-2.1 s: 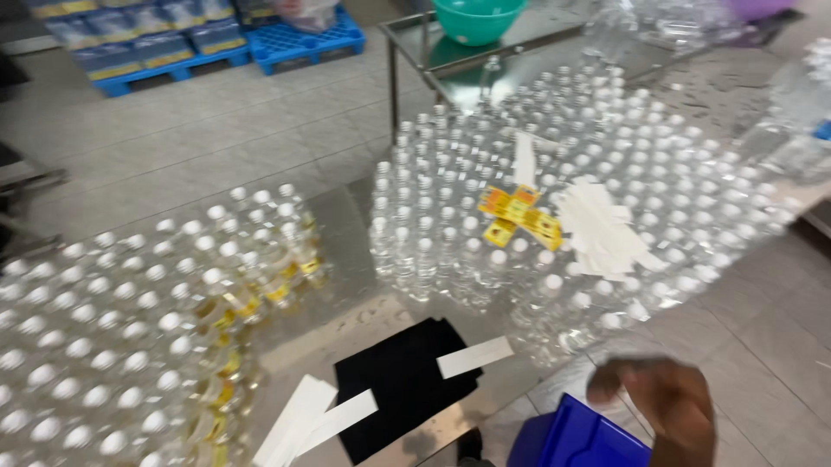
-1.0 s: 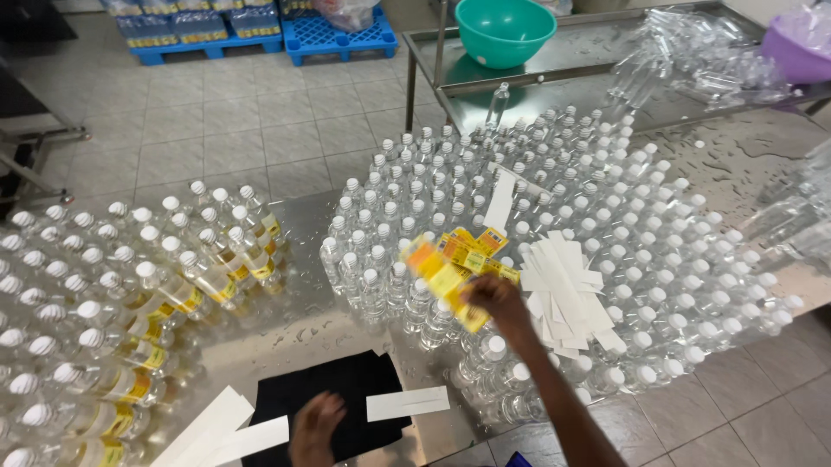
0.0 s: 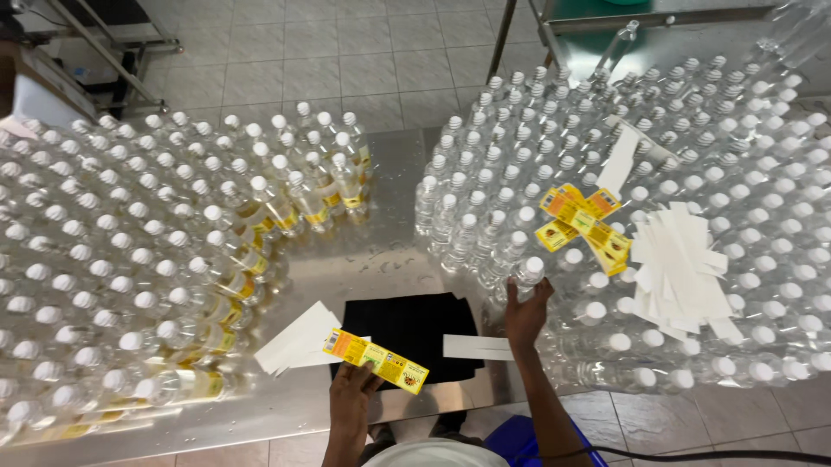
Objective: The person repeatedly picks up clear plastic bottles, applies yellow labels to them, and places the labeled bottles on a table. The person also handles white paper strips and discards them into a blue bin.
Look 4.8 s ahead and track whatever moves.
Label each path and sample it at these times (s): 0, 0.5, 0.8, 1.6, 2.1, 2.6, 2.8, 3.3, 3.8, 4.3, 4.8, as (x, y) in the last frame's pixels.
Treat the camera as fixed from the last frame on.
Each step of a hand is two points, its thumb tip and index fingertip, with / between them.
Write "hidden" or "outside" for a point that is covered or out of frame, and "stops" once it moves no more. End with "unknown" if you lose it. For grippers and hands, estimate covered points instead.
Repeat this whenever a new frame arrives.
yellow bottle label: (375, 361) (365, 354) (373, 349) (420, 323) (441, 325) (431, 333) (433, 340) (396, 353) (408, 343) (398, 334) (388, 341)
clear plastic bottle: (523, 285) (417, 340) (406, 335) (410, 342) stops
left hand: (371, 370)/(369, 365) (360, 361)/(355, 366) (367, 358)/(365, 349) (401, 325)/(405, 320) (426, 326)/(432, 324) (419, 327)/(426, 316) (422, 335)/(427, 321) (382, 321)/(368, 300) (395, 338)/(407, 325) (364, 334)/(385, 338) (377, 332)/(384, 358)
right hand: (511, 284)/(544, 280) (399, 332)/(425, 331) (400, 325)/(416, 319) (419, 344)/(423, 324) (433, 338)/(438, 313) (423, 338)/(430, 318) (441, 332)/(437, 319) (469, 319)/(462, 304) (421, 334)/(415, 329) (418, 333)/(412, 323) (404, 342)/(401, 332)

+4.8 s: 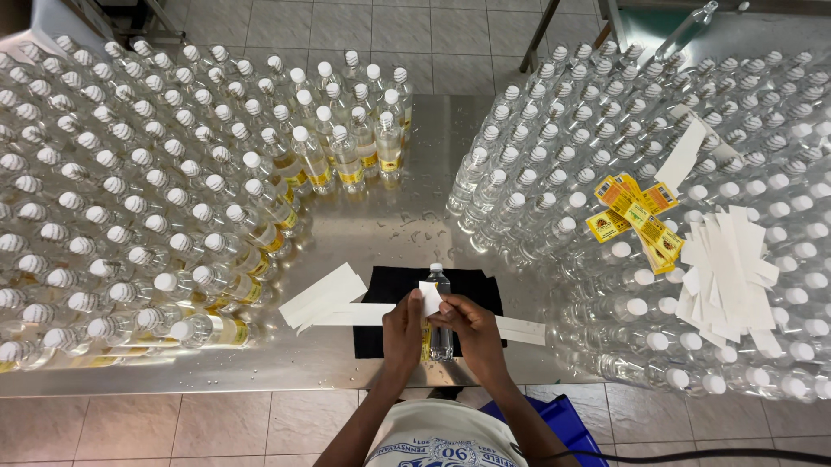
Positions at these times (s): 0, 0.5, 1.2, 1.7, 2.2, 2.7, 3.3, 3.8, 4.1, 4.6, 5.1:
yellow bottle label: (428, 311) (431, 324) (441, 304) (509, 283) (463, 283) (447, 312) (448, 309) (443, 330) (441, 332) stops
white backing strip: hidden hidden (396, 306) (334, 294) stops
left hand: (417, 301)/(421, 328) (425, 304)/(440, 312) (374, 298)/(402, 298) (312, 296)/(289, 289) (455, 305)/(452, 295) (445, 307)/(446, 301) (439, 323)/(444, 331) (434, 338)/(429, 352) stops
right hand: (444, 314)/(439, 304) (445, 314)/(439, 301) (474, 312)/(468, 305) (533, 299)/(527, 291) (482, 295)/(474, 286) (458, 310)/(459, 311) (464, 326)/(467, 332) (456, 341)/(455, 348) (454, 345)/(453, 355) (453, 345)/(451, 357) (457, 347)/(458, 354)

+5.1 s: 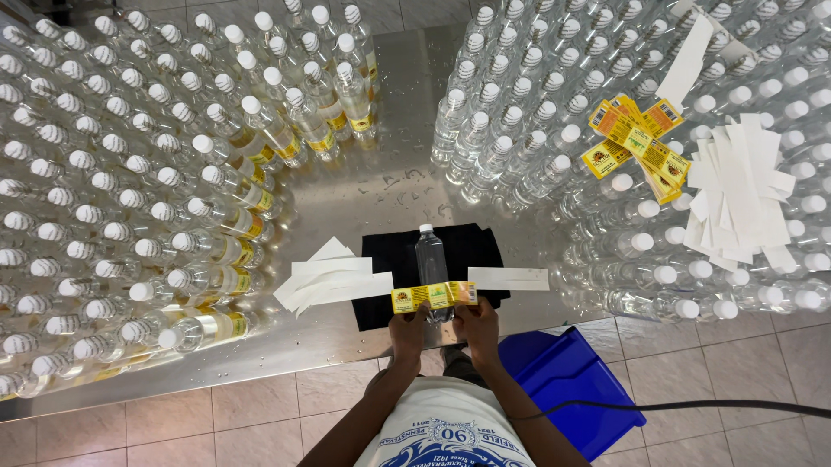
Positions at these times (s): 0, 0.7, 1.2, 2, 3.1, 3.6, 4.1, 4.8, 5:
yellow bottle label: (435, 296) (431, 292) (427, 290) (361, 332) hidden hidden hidden hidden hidden
clear plastic bottle: (432, 272) (428, 272) (394, 277) (319, 345) (183, 348) (196, 329) stops
clear plastic bottle: hidden hidden hidden hidden hidden hidden (645, 309) (570, 309) (483, 294)
left hand: (431, 304)/(427, 316) (426, 309)/(403, 300) (428, 316)/(421, 285) (375, 351)/(357, 325) (237, 339)/(168, 367) unknown
right hand: (458, 307)/(460, 313) (435, 311)/(467, 296) (431, 331)/(466, 269) (364, 362)/(345, 317) (412, 317)/(408, 290) (585, 309)/(586, 299) (623, 309)/(672, 323) (555, 325)/(585, 303) (477, 304)/(485, 275)

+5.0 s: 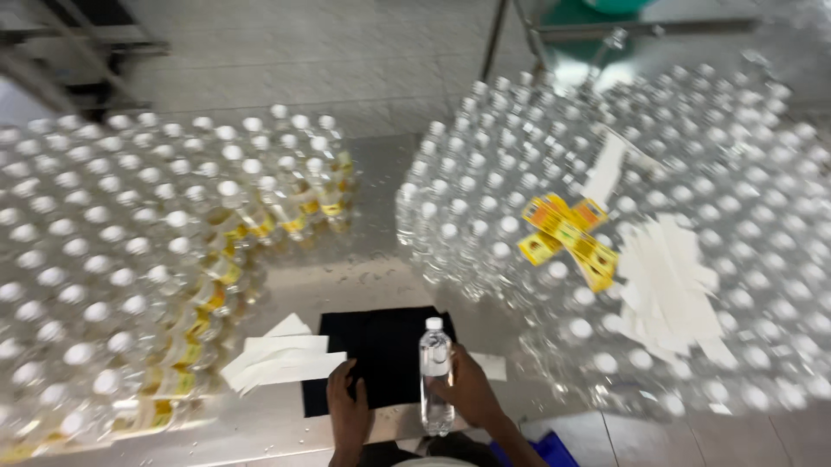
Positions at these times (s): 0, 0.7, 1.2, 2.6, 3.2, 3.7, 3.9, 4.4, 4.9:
white backing strip: (286, 346) (297, 346) (299, 363) hidden hidden hidden hidden hidden hidden
clear plastic bottle: (436, 376) (374, 346) stops
small pile of white strips: (278, 359) (287, 356) (292, 362) hidden (660, 252) hidden hidden hidden hidden
white paper strip: (486, 366) (467, 359) (461, 362) (708, 290) hidden hidden hidden hidden hidden
large bunch of white strips: (669, 288) (669, 288) (669, 288) (669, 288) (649, 280) (649, 272) (654, 265) (610, 215) (498, 210)
left hand: (360, 385)/(356, 364) (290, 379)/(283, 330) (279, 380)/(284, 351) unknown
right hand: (430, 387)/(440, 356) (430, 351)/(430, 324) (469, 371)/(469, 363) (707, 311)/(704, 315) (666, 288)/(701, 275) (667, 282)/(678, 262) (665, 281)/(672, 264) (615, 249)/(640, 228) (661, 155)/(656, 132)

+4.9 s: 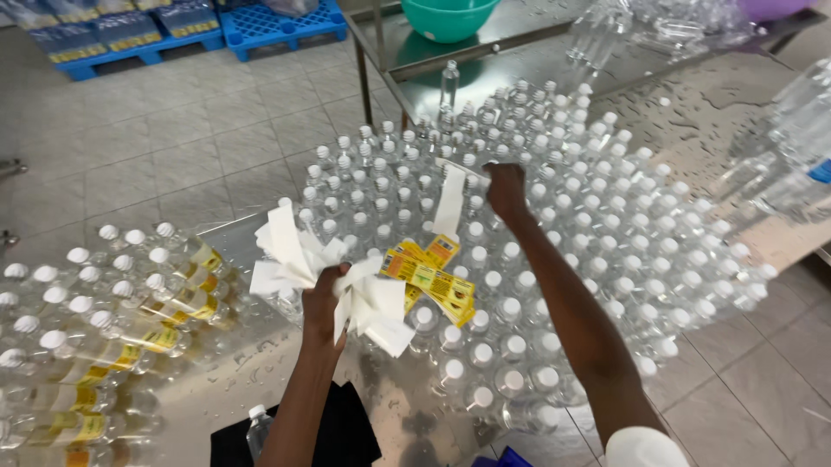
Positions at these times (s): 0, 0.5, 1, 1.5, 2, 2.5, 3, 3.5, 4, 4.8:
large bunch of white strips: (331, 280) (284, 354) (283, 396) (365, 405) outside outside outside outside outside outside
white paper strip: (449, 201) (449, 201) (455, 184) hidden hidden hidden hidden hidden hidden hidden
left hand: (355, 271)/(361, 276) (295, 349)/(299, 343) (294, 386)/(291, 386) (380, 429)/(378, 414) outside outside outside outside outside outside
right hand: (482, 178)/(470, 159) (472, 197)/(467, 184) (450, 209)/(455, 198) outside/(381, 444) outside outside outside outside outside outside

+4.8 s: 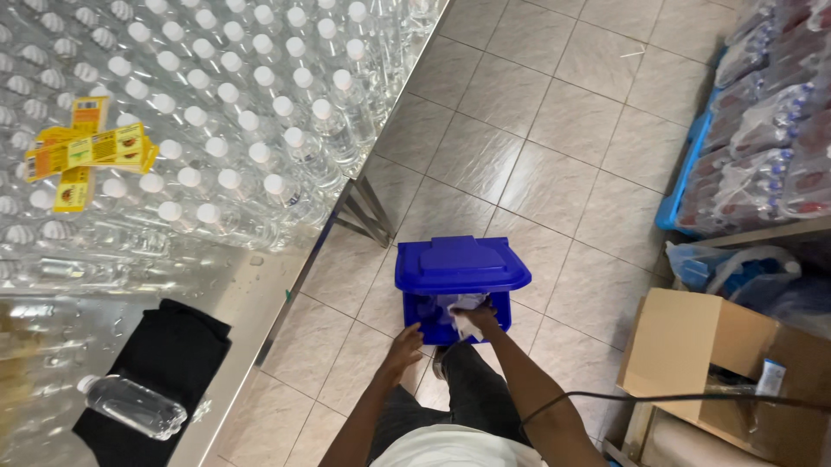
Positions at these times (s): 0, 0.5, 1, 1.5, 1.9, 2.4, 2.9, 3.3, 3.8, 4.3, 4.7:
large bunch of white strips: (465, 315) (441, 309) (441, 309) hidden hidden hidden hidden hidden hidden hidden hidden
yellow bottle label: (86, 152) (86, 152) (86, 152) (86, 152) (66, 154) (73, 168) (30, 412) outside outside outside (44, 426)
clear plastic bottle: hidden hidden hidden hidden hidden hidden hidden (40, 297) (103, 339) (139, 295) (124, 284)
left hand: (427, 329)/(424, 319) (323, 422)/(327, 412) outside unknown
right hand: (465, 288)/(470, 289) (457, 337)/(457, 341) (393, 391)/(399, 377) (185, 334)/(188, 318) (89, 176)/(63, 149) (85, 154)/(89, 156) (41, 341)/(45, 341) (19, 306)/(63, 267) (95, 360)/(128, 311) (137, 314)/(163, 277) (132, 308)/(147, 264)

